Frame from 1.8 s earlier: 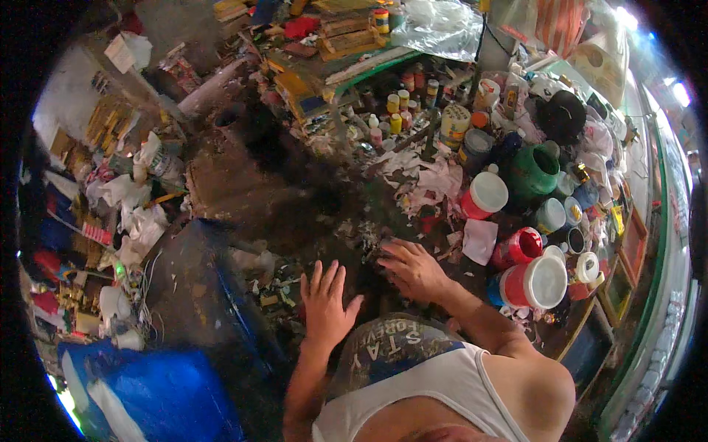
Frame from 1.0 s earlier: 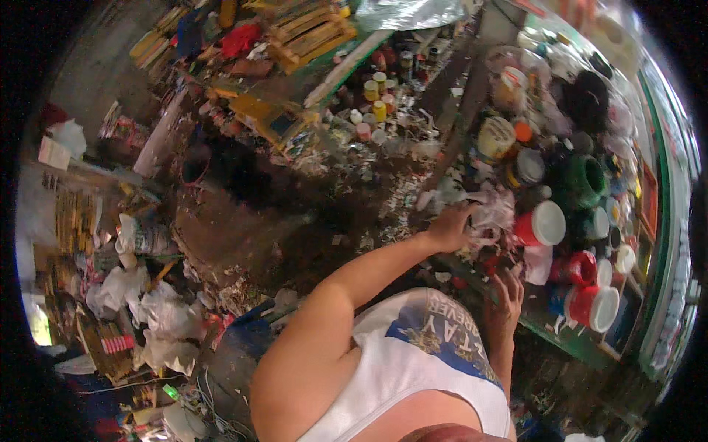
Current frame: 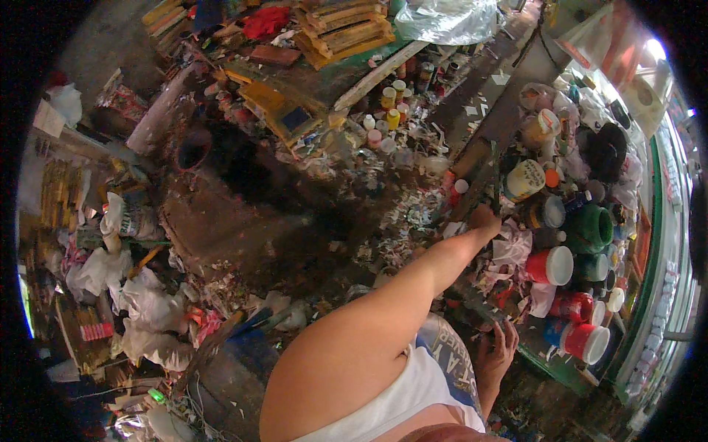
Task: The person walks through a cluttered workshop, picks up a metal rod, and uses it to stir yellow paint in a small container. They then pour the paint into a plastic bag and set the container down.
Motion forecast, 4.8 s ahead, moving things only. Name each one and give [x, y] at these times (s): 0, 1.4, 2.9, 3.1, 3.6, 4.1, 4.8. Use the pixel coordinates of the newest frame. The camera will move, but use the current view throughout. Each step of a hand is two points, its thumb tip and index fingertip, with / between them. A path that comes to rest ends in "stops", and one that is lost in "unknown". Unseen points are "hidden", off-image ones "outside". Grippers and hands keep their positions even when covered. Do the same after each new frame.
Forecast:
long metal spatula: [496, 188] [479, 198] hidden hidden hidden hidden hidden
left hand: [495, 218]/[488, 215] [457, 224]/[460, 218] [203, 268]/[204, 269] [186, 254]/[187, 255] [167, 179]/[168, 178] [192, 161]/[193, 158] [203, 132]/[201, 127]
right hand: [488, 340]/[496, 323] [470, 319]/[475, 302] [263, 175]/[252, 167] [245, 147]/[237, 140] [226, 122]/[222, 113] [273, 58]/[274, 45] [289, 67]/[289, 54]

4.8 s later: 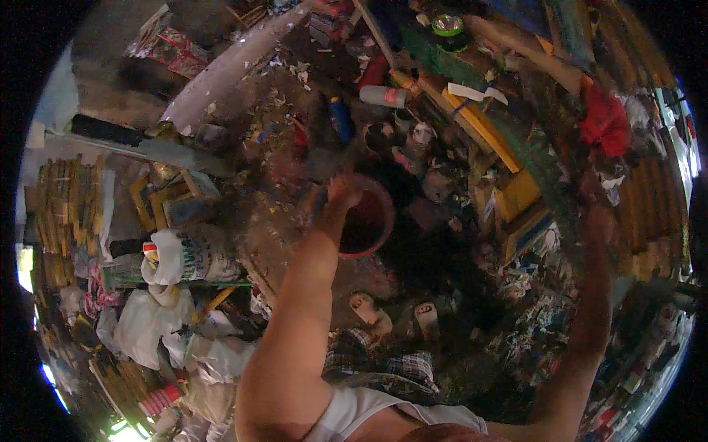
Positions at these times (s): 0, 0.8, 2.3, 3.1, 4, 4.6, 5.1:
long metal spatula: hidden hidden [497, 345] outside outside outside outside
left hand: [356, 186]/[347, 170] [339, 244]/[337, 238] [449, 348]/[448, 346] outside outside outside outside
right hand: [581, 212]/[585, 186] [590, 216]/[587, 193] [459, 413]/[467, 407] outside outside outside outside

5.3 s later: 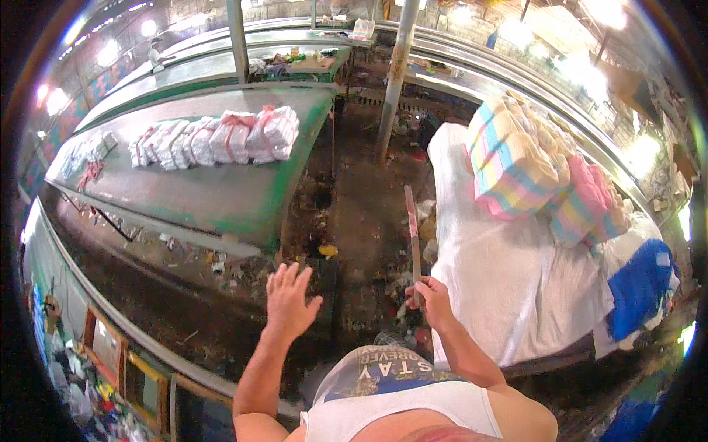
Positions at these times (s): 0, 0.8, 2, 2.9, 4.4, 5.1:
long metal spatula: [415, 243] [416, 144] [514, 127] [559, 169] [622, 206] [637, 221]
left hand: [317, 298]/[306, 268] [350, 155]/[345, 145] [439, 102]/[443, 101] [535, 138]/[539, 138] [603, 180]/[604, 181] [620, 199]/[621, 200]
right hand: [416, 283]/[413, 282] [414, 151]/[411, 152] [503, 124]/[504, 128] [544, 164]/[545, 168] [616, 204]/[616, 207] [632, 218]/[633, 221]

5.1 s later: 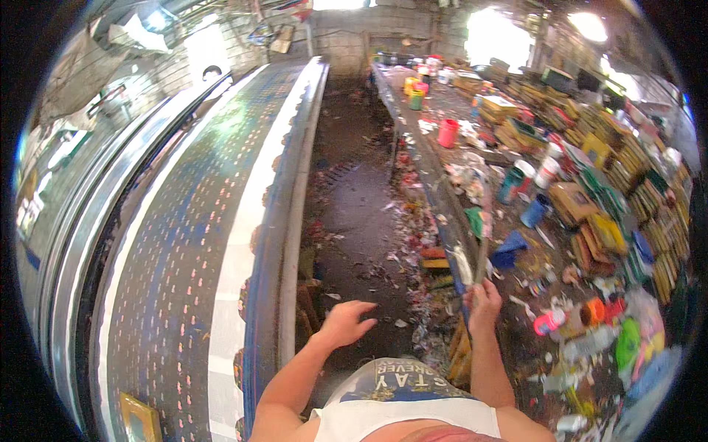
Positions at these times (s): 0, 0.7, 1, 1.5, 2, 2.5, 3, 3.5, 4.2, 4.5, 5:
long metal spatula: [483, 252] [486, 175] [495, 170] [490, 176] [472, 160] [462, 177] [491, 175] [468, 165] [467, 186] [464, 182] [459, 194]
crumpled paint-stained rag: [469, 179] [469, 179] [469, 179] [471, 164] [473, 161] [473, 164] [464, 160] [473, 164] [479, 169] [472, 165] [467, 171]
left hand: [374, 322]/[373, 305] [443, 207]/[451, 190] [474, 197]/[481, 184] [469, 162]/[471, 162] [478, 167]/[477, 165] [477, 161]/[475, 159] [464, 153]/[465, 159] [479, 168]/[477, 163] [481, 167]/[481, 161] [476, 159]/[479, 158] [469, 164]/[465, 159]
right hand: [477, 285]/[477, 276] [475, 206]/[477, 202] [479, 197]/[482, 194] [471, 198]/[473, 197] [459, 179]/[455, 180] [450, 195]/[448, 199] [477, 199]/[470, 203] [461, 184]/[466, 189] [455, 206]/[460, 211] [456, 205]/[454, 207] [450, 215]/[454, 220]

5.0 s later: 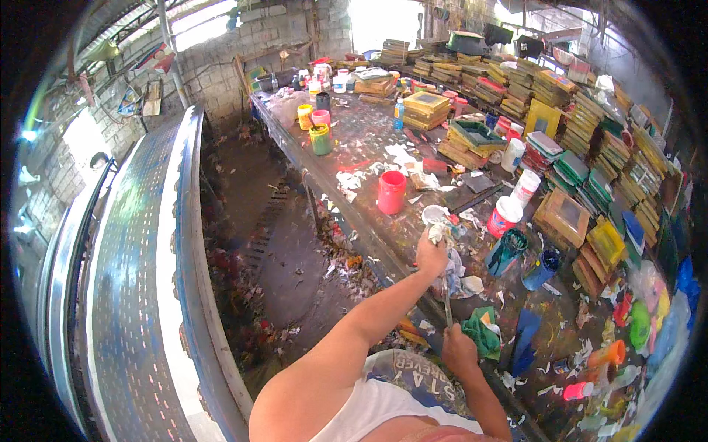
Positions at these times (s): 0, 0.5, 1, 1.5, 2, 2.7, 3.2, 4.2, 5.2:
long metal spatula: [447, 296] [453, 296] [498, 306] [417, 233] [323, 185] [290, 143] [290, 136] [301, 135] hidden
left hand: [444, 239]/[434, 230] [455, 249]/[446, 237] [460, 270]/[448, 237] [363, 239]/[363, 224] [260, 215]/[258, 216] [255, 172]/[252, 173] [263, 147]/[262, 150] [287, 127]/[287, 125] [233, 95]/[244, 87]
right hand: [446, 334]/[452, 335] [452, 328]/[459, 328] [479, 362]/[475, 358] [431, 292]/[429, 287] [354, 207]/[357, 205] [310, 155]/[311, 154] [304, 136]/[305, 135] [311, 129]/[312, 129] [285, 117]/[287, 116]

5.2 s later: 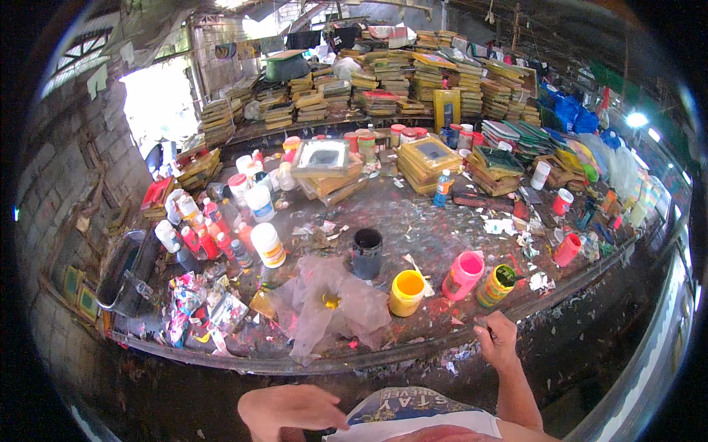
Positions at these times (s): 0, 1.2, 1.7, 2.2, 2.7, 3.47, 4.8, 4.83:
long metal spatula: hidden [562, 309] [541, 305] [495, 315] [461, 299] [451, 314] [331, 301] [329, 302]
yellow paint jar: [406, 293] [406, 293] [407, 290] [433, 310] [400, 290] [373, 305] [286, 267] [287, 267]
left hand: outside/[332, 430] [416, 340]/[394, 306] [421, 305]/[390, 282] [444, 325]/[419, 294] [410, 299]/[379, 273] [381, 312]/[349, 283] [259, 246]/[280, 238] [258, 245]/[281, 237]
right hand: [476, 328]/[478, 322] [608, 298]/[600, 288] [615, 309]/[590, 312] [527, 349]/[510, 337] [479, 304]/[480, 301] [469, 327]/[471, 327] [358, 323]/[351, 311] [356, 325]/[347, 316]

